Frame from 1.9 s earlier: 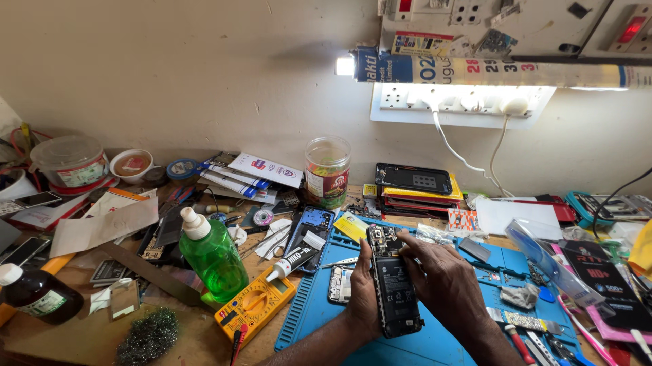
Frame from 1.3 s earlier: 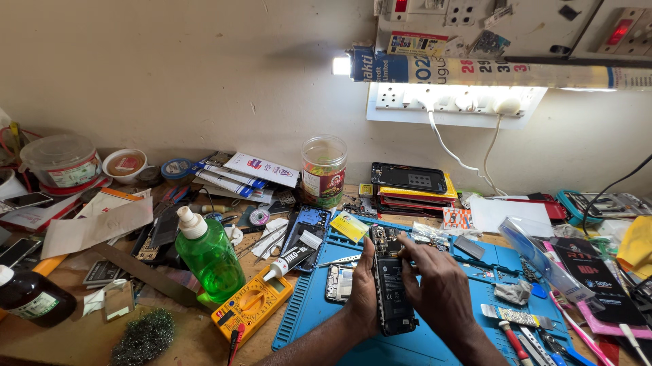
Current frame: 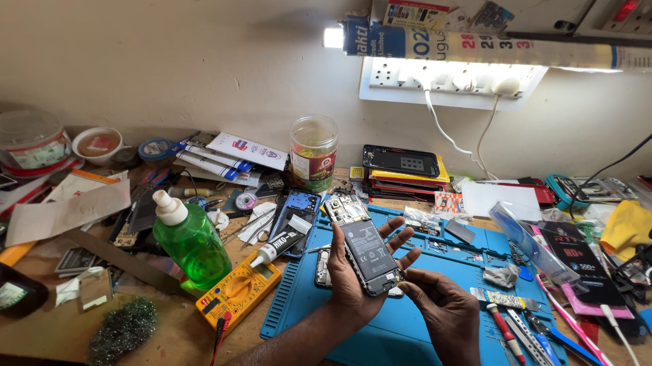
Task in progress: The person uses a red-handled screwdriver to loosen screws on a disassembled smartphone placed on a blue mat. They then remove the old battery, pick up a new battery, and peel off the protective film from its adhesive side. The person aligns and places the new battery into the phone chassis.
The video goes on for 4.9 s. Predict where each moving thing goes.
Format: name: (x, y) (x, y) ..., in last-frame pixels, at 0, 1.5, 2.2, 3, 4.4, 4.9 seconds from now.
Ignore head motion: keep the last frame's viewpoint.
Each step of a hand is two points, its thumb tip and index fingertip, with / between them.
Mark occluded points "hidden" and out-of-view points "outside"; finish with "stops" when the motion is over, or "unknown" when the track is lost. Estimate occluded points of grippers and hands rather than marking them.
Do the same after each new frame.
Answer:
black smartphone with exposed battery: (363, 245) (363, 246) (365, 246) (365, 246) (382, 254) (382, 254)
left hand: (328, 223)/(378, 216) (336, 224)/(393, 226) (339, 224)/(400, 231) (339, 225)/(395, 231) (360, 231)/(398, 237) (351, 229)/(399, 233)
right hand: (406, 287)/(407, 272) (392, 307)/(397, 280) (394, 313)/(400, 280) (396, 319)/(398, 284) (392, 249)/(392, 227) (403, 246)/(396, 226)

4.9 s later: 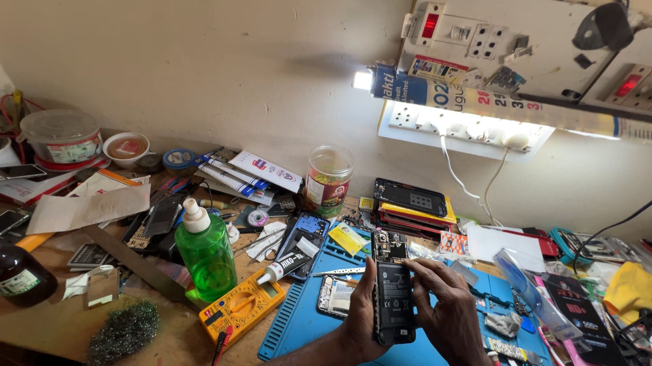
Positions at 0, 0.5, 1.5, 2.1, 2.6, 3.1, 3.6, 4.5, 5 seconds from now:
left hand: (365, 259)/(412, 269) (361, 258)/(405, 271) (400, 273)/(397, 259) (401, 271)/(399, 261) stops
right hand: (415, 282)/(410, 262) (423, 287)/(418, 264) (423, 296)/(418, 288) (419, 288)/(413, 292) stops

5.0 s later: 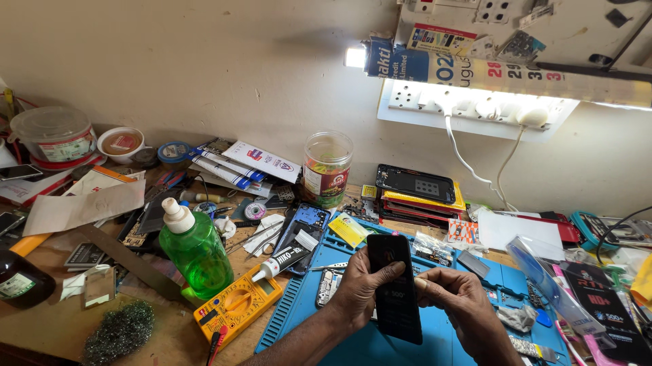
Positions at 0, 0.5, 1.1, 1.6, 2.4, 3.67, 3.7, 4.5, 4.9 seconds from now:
black smartphone with exposed battery: (394, 289) (395, 288) (393, 287) (394, 277) (431, 285) (403, 268) (403, 269) (508, 349) (473, 357)
silver phone chassis frame: (329, 289) (329, 289) (329, 289) (329, 289) (329, 289) (329, 289) (329, 289) (329, 289) (373, 306)
left hand: (403, 266)/(397, 256) (403, 266)/(398, 257) (402, 266)/(396, 257) (399, 257)/(395, 244) (410, 286)/(406, 280) (388, 244)/(393, 242) (387, 242)/(393, 240) (370, 320)/(383, 269) (357, 328)/(362, 278)
right hand: (421, 285)/(412, 288) (421, 284)/(413, 287) (421, 284)/(413, 287) (416, 286)/(407, 275) (456, 277)/(456, 274) (409, 287)/(405, 277) (409, 285)/(404, 276) outside/(508, 353) outside/(479, 358)

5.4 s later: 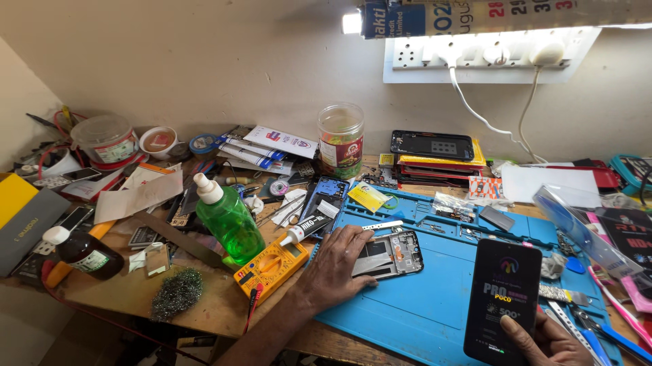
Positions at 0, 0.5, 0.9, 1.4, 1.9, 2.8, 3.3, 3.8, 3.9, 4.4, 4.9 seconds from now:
black smartphone with exposed battery: (503, 303) (500, 306) (502, 306) (514, 309) (514, 310) (514, 309) (511, 311) (511, 304) (509, 301) (517, 298) (514, 296)
silver phone chassis frame: (383, 257) (381, 258) (395, 270) (410, 294) (407, 306) (421, 312) (421, 312) (425, 297) (426, 295) stops
left hand: (377, 287)/(371, 231) (362, 253)/(360, 249) (386, 274)/(375, 247) (414, 345)/(410, 290) (400, 352)/(385, 291) (417, 288)/(414, 283) (356, 270)/(374, 252) (408, 348)/(411, 317) (408, 345)/(410, 314) (408, 361)/(413, 331) outside/(425, 341)
right hand: (510, 322)/(512, 309) (506, 325)/(509, 312) (508, 327)/(507, 307) (520, 327)/(520, 310) (521, 330)/(521, 314) (520, 329)/(520, 313) (517, 329)/(519, 315) (515, 324)/(517, 308) (515, 324)/(516, 307) (520, 319)/(521, 306) (518, 318)/(517, 306)

